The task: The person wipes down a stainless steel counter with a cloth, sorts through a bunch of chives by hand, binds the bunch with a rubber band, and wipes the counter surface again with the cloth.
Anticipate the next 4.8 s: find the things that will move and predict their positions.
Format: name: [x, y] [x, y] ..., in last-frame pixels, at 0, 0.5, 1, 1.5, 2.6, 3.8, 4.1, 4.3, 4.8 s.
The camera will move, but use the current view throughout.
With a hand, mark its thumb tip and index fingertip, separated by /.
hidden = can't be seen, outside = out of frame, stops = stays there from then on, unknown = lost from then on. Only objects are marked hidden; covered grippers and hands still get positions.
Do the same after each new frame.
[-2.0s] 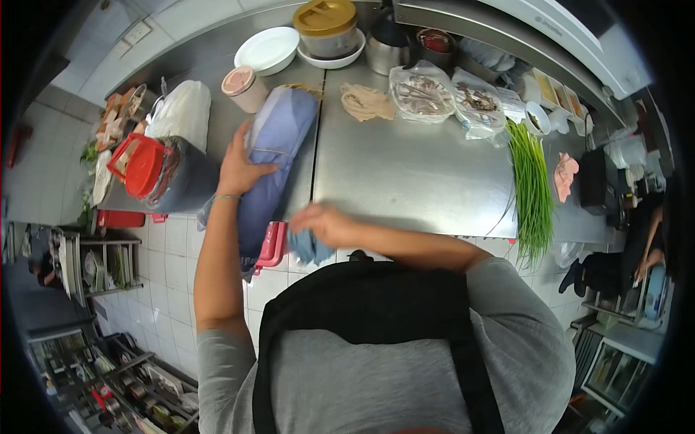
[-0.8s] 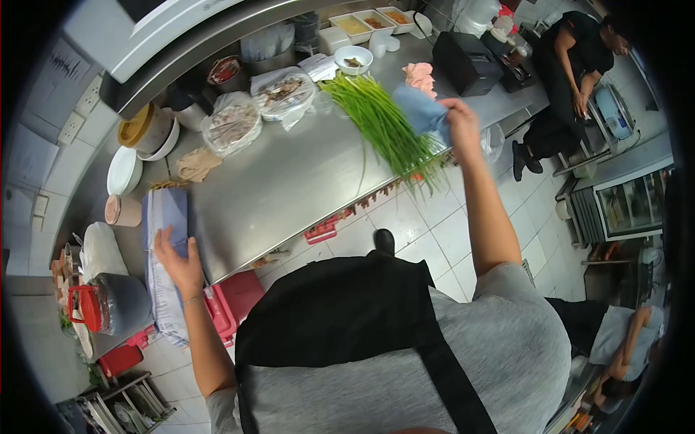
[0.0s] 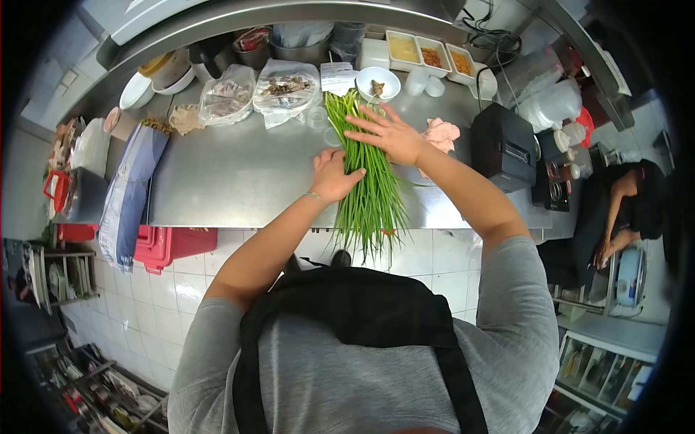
bunch of green chives: [366, 174] [368, 168] [353, 173] [325, 186] [278, 181] [278, 186] [276, 170] [272, 164] [268, 142]
blue cloth: [440, 192] [465, 196] stops
small clear plastic cup: [317, 117] [317, 117] [317, 117] [193, 116] hidden hidden hidden hidden hidden
small clear round lid: [332, 136] [332, 136] [332, 136] [218, 108] [218, 57] hidden hidden hidden hidden
left hand: [361, 173]/[343, 153] [361, 176]/[348, 155] [316, 162]/[313, 145] [225, 118]/[236, 111] [218, 78]/[219, 55] [237, 68]/[252, 50] [262, 220]/[283, 205] [305, 201]/[311, 185] [274, 171]/[276, 161]
right hand: [385, 147]/[348, 134] [370, 149]/[361, 150] [360, 154]/[355, 154] [342, 167]/[337, 165] [293, 173]/[290, 167] [294, 169]/[294, 169] [294, 166]/[293, 157] [292, 166]/[291, 153] [283, 161]/[283, 152]

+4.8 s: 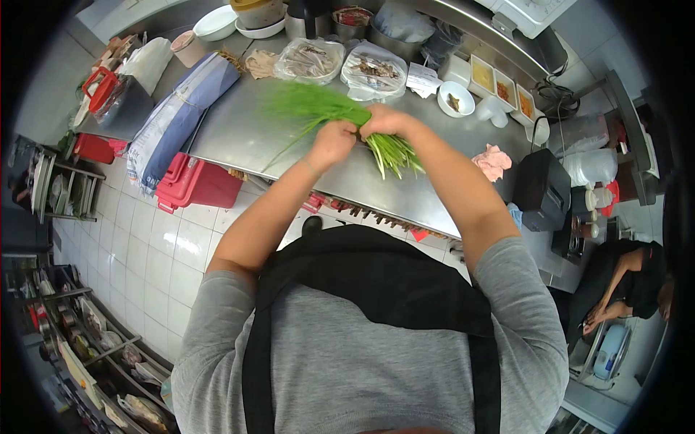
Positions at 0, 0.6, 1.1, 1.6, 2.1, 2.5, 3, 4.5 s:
bunch of green chives: [347, 113] [383, 131] [395, 131] [356, 112] [350, 73] [366, 68] [352, 37] [279, 69]
left hand: [350, 140]/[353, 132] [345, 100]/[359, 115] [360, 142]/[393, 163] [349, 77]/[363, 94] [367, 74]/[365, 62] [371, 106]/[378, 72] [344, 85]/[334, 34] [251, 53]/[277, 46]
right hand: [362, 133]/[361, 127] [391, 111]/[372, 102] [405, 111]/[384, 102] [364, 86]/[340, 96] [329, 108]/[348, 79] [337, 112]/[369, 88] [309, 97]/[320, 77] [354, 104]/[362, 87]

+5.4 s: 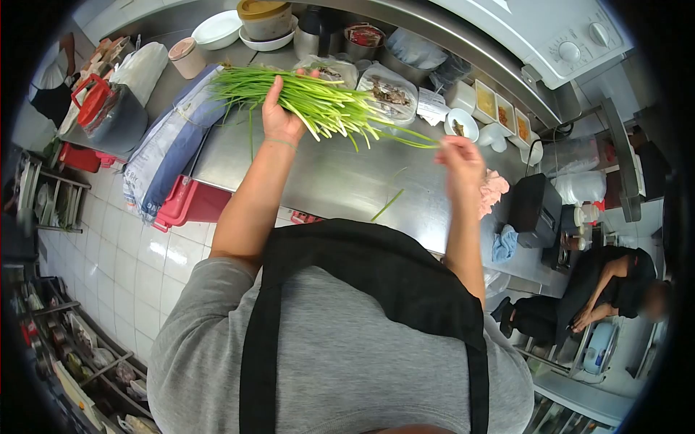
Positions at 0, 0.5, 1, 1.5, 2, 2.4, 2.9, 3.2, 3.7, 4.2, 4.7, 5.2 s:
bunch of green chives: [299, 95] [306, 128] [318, 122] [333, 142] [336, 149] [329, 153] [325, 146] [322, 152] [325, 134] [351, 95] [347, 95] [349, 104]
left hand: [276, 77]/[299, 72] [296, 112]/[310, 105] [301, 120]/[331, 112] [305, 118]/[339, 120] [306, 131]/[345, 134] [306, 134]/[338, 130] [328, 136]/[339, 130] [320, 139]/[329, 121] [327, 126]/[341, 106] [339, 74]/[349, 53] [324, 61]/[350, 59] [328, 64]/[351, 68]
right hand: [445, 143]/[446, 139] [529, 58]/[540, 48] [356, 166]/[359, 164] [394, 86]/[401, 88] [352, 26]/[357, 23] [347, 136]/[352, 133] [353, 170]/[351, 152] [354, 136]/[353, 129] [311, 66]/[292, 41] [449, 132]/[416, 106] [442, 126]/[389, 123] [395, 155]/[366, 155]

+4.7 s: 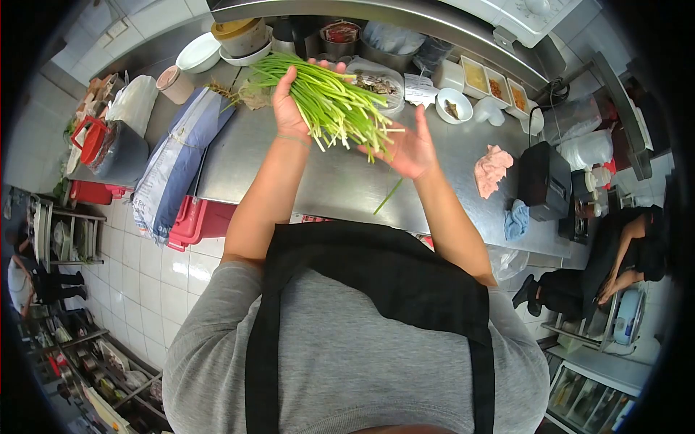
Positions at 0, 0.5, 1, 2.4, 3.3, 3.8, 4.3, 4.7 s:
bunch of green chives: [320, 95] [323, 104] [324, 109] [303, 130] [283, 136] [283, 138] [298, 141] [303, 147]
left hand: [291, 67]/[316, 60] [296, 70]/[318, 69] [302, 78]/[324, 77] [303, 118]/[309, 115] [270, 121]/[274, 112] [272, 122]/[277, 112] [279, 132]/[310, 131] [276, 139]/[313, 128]
right hand: [423, 108]/[372, 114] [378, 146]/[349, 150] [373, 156]/[348, 160] [464, 189]/[467, 188] [432, 215]/[436, 204] [435, 214]/[430, 221] [326, 138]/[329, 134] [300, 114]/[310, 110]

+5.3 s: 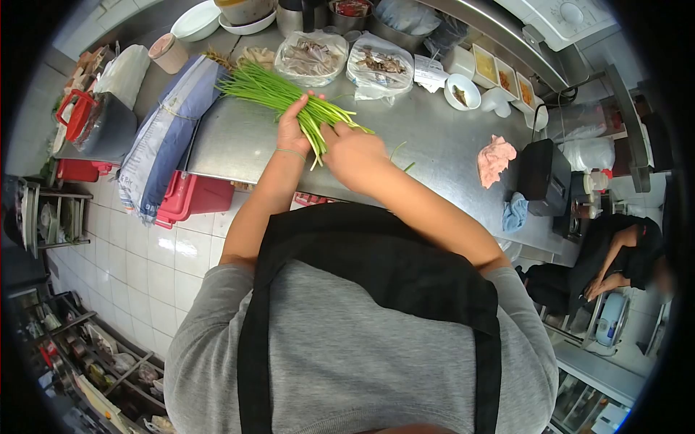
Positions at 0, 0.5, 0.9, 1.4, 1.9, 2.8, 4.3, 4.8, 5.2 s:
bunch of green chives: [299, 104] [296, 95] [303, 96] [305, 100] [307, 98] [303, 116] [305, 109] [302, 110] [278, 100]
left hand: [303, 97]/[310, 94] [275, 77]/[281, 65] [284, 80]/[296, 70] [289, 81]/[304, 74] [293, 80]/[308, 74] [304, 105]/[306, 100] [296, 90]/[301, 87] [297, 92]/[305, 85] [304, 102]/[317, 97]
right hand: [332, 152]/[330, 131] [378, 166]/[392, 141] [374, 153]/[382, 135] [388, 147]/[394, 135] [386, 154]/[386, 146] [589, 177]/[591, 175] [423, 184]/[428, 182] [496, 202]/[501, 200] [398, 74]/[400, 64]

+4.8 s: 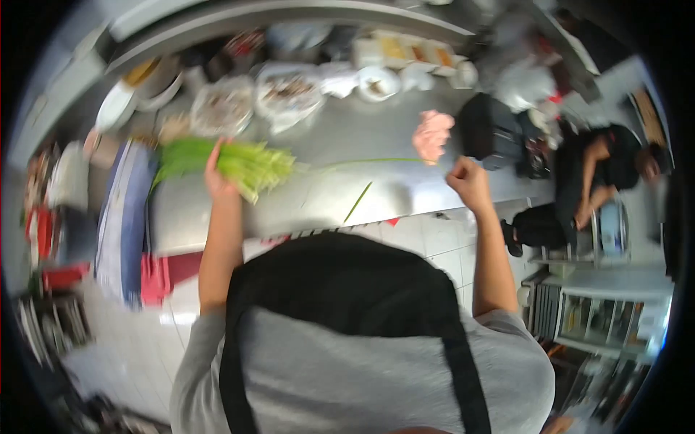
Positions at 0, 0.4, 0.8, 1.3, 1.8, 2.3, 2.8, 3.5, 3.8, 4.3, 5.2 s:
bunch of green chives: [228, 163] [204, 162] [230, 167] [219, 159] [220, 143] [227, 168] [234, 173] [225, 166] [232, 170] [235, 168] [223, 160]
left hand: [217, 149]/[223, 138] [227, 155]/[238, 145] [219, 154]/[237, 146] [225, 152]/[240, 148] [189, 124]/[199, 112] [213, 152]/[220, 144] [227, 163]/[229, 152] [224, 159]/[239, 154] [218, 161]/[241, 153] [210, 165]/[239, 151] [242, 151]/[246, 148]
right hand: [440, 178]/[444, 174] [248, 126]/[240, 120] [241, 122]/[237, 119] [242, 179]/[247, 178] [391, 204]/[386, 192] [353, 183]/[349, 178] [312, 138]/[313, 138] [245, 178]/[255, 170] [248, 154]/[246, 148] [266, 175]/[263, 169] [256, 174]/[256, 171]

